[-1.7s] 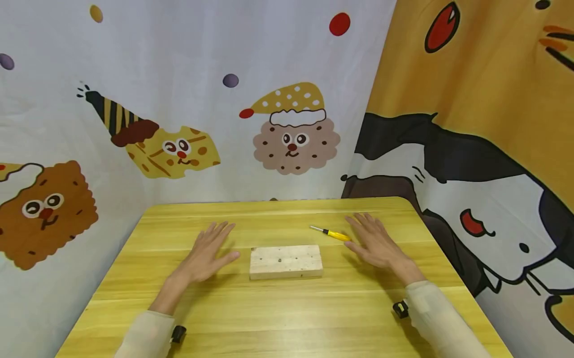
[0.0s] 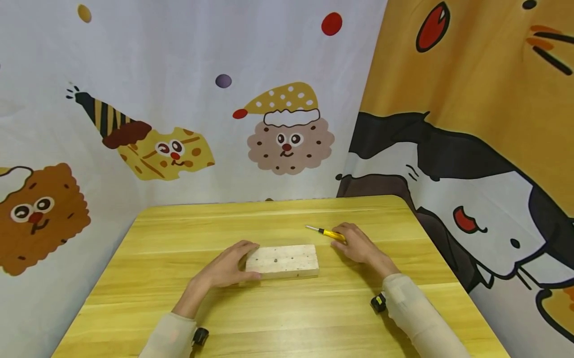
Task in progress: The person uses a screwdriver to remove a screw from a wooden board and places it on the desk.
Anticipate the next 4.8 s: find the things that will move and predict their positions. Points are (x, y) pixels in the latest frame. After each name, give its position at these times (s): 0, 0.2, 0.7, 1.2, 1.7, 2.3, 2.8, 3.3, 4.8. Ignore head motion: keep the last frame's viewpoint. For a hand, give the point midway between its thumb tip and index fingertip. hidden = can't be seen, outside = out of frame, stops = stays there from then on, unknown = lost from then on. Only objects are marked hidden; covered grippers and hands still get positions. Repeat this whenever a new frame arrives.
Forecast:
yellow-handled screwdriver: (328, 233) (328, 232) (328, 233) (327, 233) (332, 228) (318, 232) (305, 245) (297, 247) (281, 245)
right hand: (334, 237) (334, 237) (335, 238) (336, 237) (341, 231) (327, 237) (313, 245) (301, 244) (281, 244)

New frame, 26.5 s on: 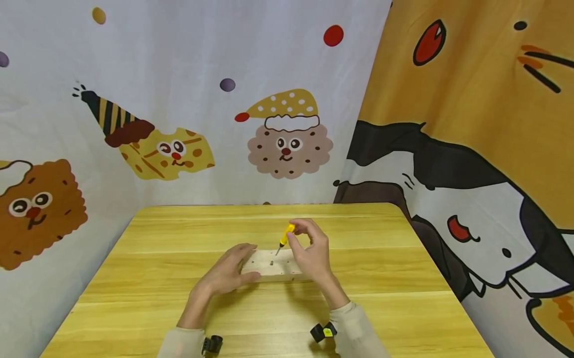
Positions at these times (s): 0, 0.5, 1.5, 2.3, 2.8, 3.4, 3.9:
yellow-handled screwdriver: (284, 239) (298, 235) (318, 233) (322, 232) (329, 231) (332, 243) (330, 253)
small metal screw: (272, 263) (272, 263) (271, 262) (269, 253) (244, 250) hidden hidden
left hand: (259, 261) (270, 262) (274, 265) (271, 255) (247, 245) (229, 255) (229, 262)
right hand: (289, 228) (303, 226) (324, 223) (330, 221) (337, 219) (338, 225) (332, 238)

